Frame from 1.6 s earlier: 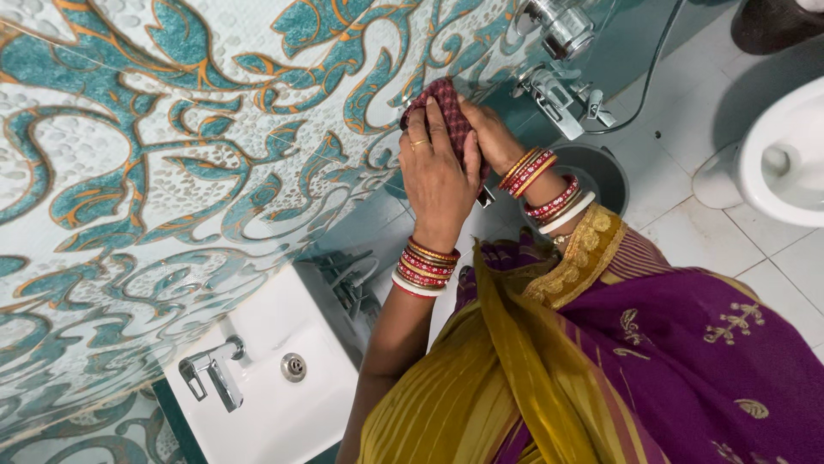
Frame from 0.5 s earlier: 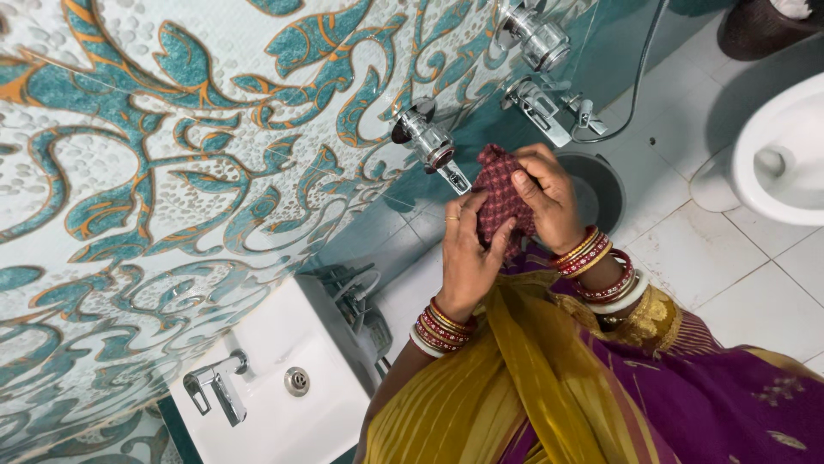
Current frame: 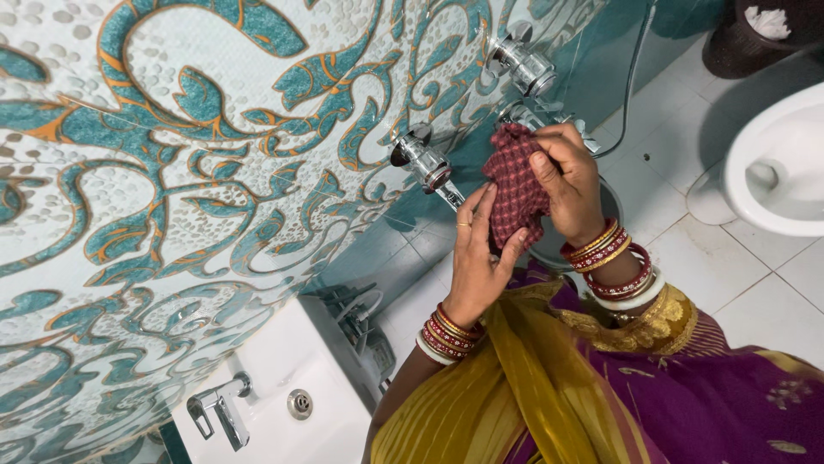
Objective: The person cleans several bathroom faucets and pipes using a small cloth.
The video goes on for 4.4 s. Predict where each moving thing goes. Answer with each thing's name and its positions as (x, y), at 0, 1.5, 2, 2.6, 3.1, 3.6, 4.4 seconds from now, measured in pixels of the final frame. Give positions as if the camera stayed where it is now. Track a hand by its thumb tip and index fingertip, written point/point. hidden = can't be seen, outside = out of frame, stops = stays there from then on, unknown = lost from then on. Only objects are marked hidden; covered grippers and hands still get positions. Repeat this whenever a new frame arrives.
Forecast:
maroon checkered cloth: (515, 187) (484, 142) (532, 107) (517, 86) (520, 101) (541, 254) (645, 349)
left hand: (524, 232)/(492, 184) (504, 226)/(499, 184) (521, 216)/(516, 173) (498, 230)/(492, 195) (499, 215)/(487, 182) (547, 274)/(522, 240) (629, 354)/(609, 354)
right hand: (533, 155)/(524, 149) (491, 140)/(485, 125) (554, 64)/(555, 56) (500, 51)/(502, 41) (512, 88)/(517, 80) (550, 242)/(548, 235) (659, 338)/(650, 321)

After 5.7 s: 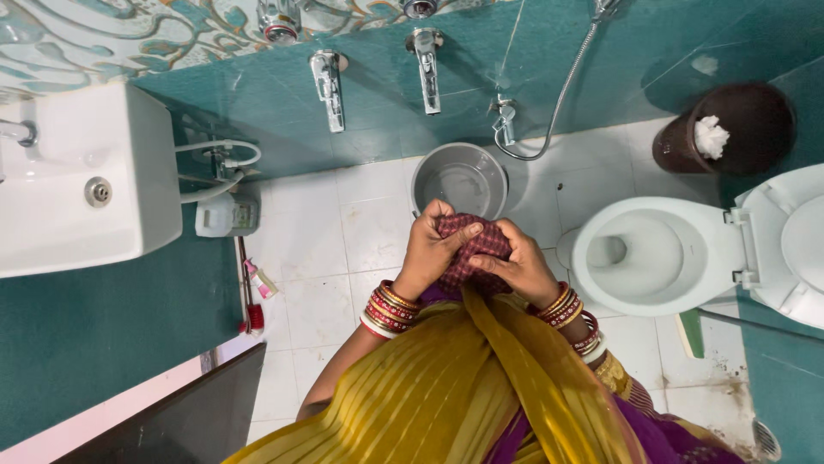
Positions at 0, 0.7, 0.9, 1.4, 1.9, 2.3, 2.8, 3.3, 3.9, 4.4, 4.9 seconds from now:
maroon checkered cloth: (471, 247) (483, 199) (467, 190) (487, 181) (465, 141) (464, 99) (456, 98) (453, 120) (460, 128) (451, 125) (451, 131)
left hand: (477, 226)/(456, 224) (469, 210)/(471, 195) (454, 199)/(457, 184) (471, 180)/(470, 172) (446, 145)/(427, 125) (444, 95)/(445, 75) (434, 101)/(442, 76) (438, 125)/(442, 103) (440, 132)/(447, 105) (430, 127)/(437, 100) (429, 140)/(436, 108)
right hand: (471, 260)/(476, 239) (491, 195)/(495, 184) (480, 186)/(485, 176) (494, 171)/(499, 148) (473, 128)/(468, 108) (471, 89)/(465, 65) (465, 92)/(457, 66) (465, 120)/(457, 93) (469, 124)/(460, 100) (463, 114)/(461, 111) (462, 126)/(449, 104)

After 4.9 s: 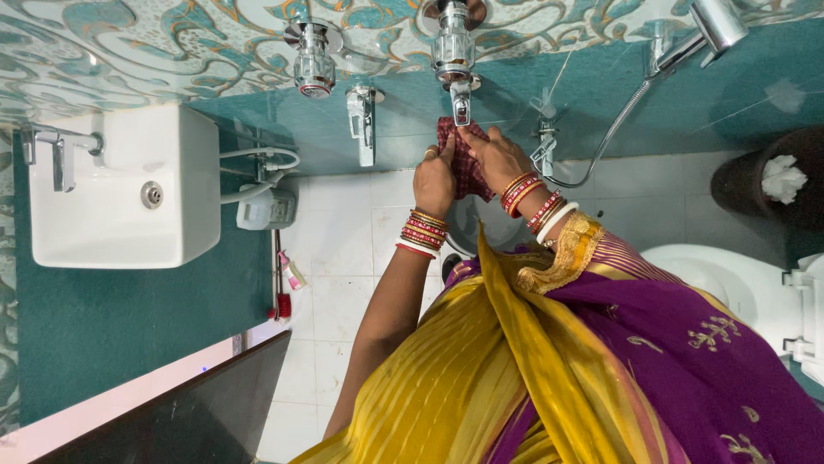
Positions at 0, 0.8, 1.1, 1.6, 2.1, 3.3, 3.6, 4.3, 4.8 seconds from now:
maroon checkered cloth: (462, 157) (466, 147) (460, 146) (456, 166) (453, 143) (456, 148) (457, 144) (442, 172) (434, 145)
left hand: (442, 165)/(450, 134) (451, 142)/(456, 129) (442, 152)/(450, 121) (438, 177)/(445, 147) (447, 138)/(440, 117) (449, 143)/(446, 127) (450, 138)/(441, 112) (438, 174)/(432, 149) (444, 157)/(424, 133)
right hand: (472, 153)/(460, 132) (482, 142)/(467, 113) (472, 141)/(462, 118) (469, 173)/(455, 141) (473, 138)/(458, 124) (468, 138)/(467, 111) (468, 120)/(468, 109) (453, 158)/(456, 144) (450, 156)/(451, 129)

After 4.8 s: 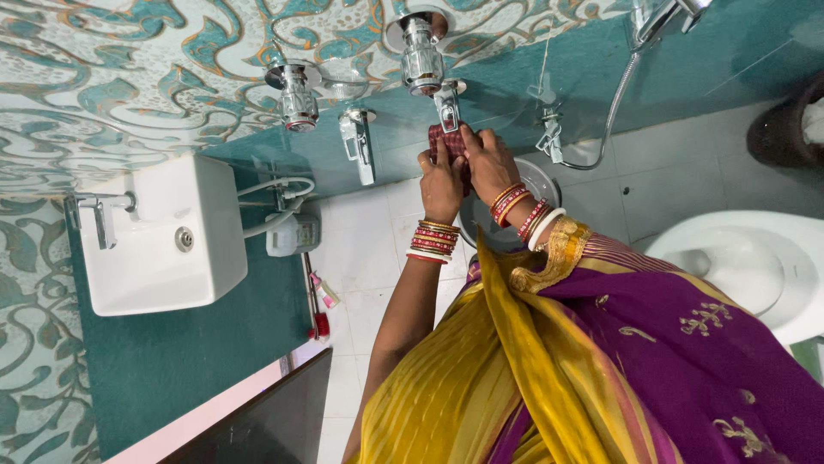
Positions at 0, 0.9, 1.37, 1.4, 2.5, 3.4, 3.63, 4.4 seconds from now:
maroon checkered cloth: (449, 150) (455, 161) (453, 154) (453, 152) (456, 177) (451, 131) (447, 124) (459, 167)
left hand: (461, 159)/(437, 139) (460, 166)/(445, 151) (459, 153)/(440, 136) (458, 150)/(439, 133) (452, 180)/(439, 162) (443, 106)/(430, 88) (444, 117)/(429, 94) (459, 172)/(446, 148)
right hand: (467, 157)/(463, 131) (470, 162)/(466, 136) (462, 154)/(463, 128) (461, 151)/(463, 127) (473, 179)/(456, 150) (459, 102)/(449, 79) (463, 113)/(450, 87) (482, 167)/(467, 143)

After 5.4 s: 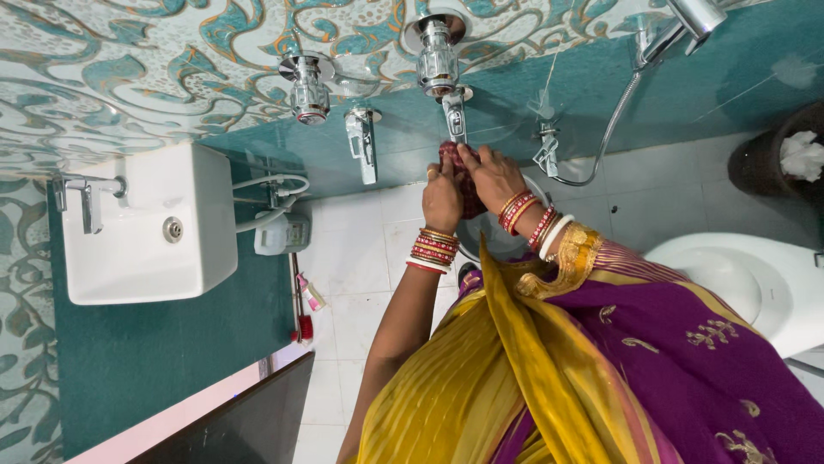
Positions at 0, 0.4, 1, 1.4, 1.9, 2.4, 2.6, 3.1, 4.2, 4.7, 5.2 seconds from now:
maroon checkered cloth: (461, 177) (456, 159) (455, 159) (452, 168) (454, 150) (455, 156) (453, 168) (477, 204) (447, 23) (444, 25) (443, 18)
left hand: (460, 173)/(445, 153) (462, 172)/(446, 145) (457, 151)/(443, 122) (458, 182)/(440, 155) (458, 148)/(446, 133) (455, 146)/(437, 123) (454, 167)/(435, 147) (469, 205)/(462, 173) (440, 36)/outside (432, 29)/outside (435, 29)/(435, 2)
right hand: (477, 172)/(462, 146) (476, 173)/(471, 142) (470, 144)/(468, 126) (469, 177)/(464, 148) (469, 144)/(465, 125) (469, 142)/(464, 121) (473, 164)/(463, 137) (499, 191)/(485, 162) (450, 34)/outside (448, 30)/outside (456, 26)/outside

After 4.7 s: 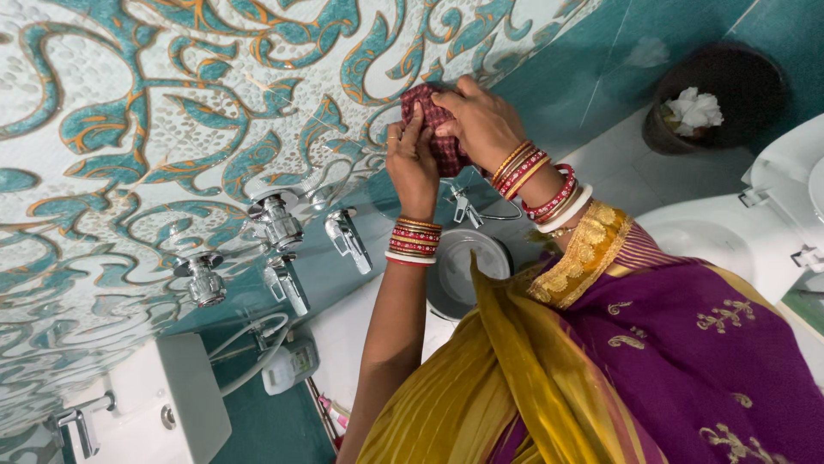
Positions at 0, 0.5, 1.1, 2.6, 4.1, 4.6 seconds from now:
maroon checkered cloth: (435, 125) (432, 121) (431, 115) (430, 115) (458, 145) (452, 150)
left hand: (424, 131)/(418, 105) (427, 130)/(421, 112) (421, 122)/(417, 94) (421, 125)/(418, 102) (456, 161)/(445, 133) (447, 161)/(436, 133)
right hand: (441, 127)/(435, 97) (445, 123)/(437, 96) (438, 116)/(435, 81) (434, 116)/(430, 86) (465, 145)/(469, 118) (461, 149)/(456, 119)

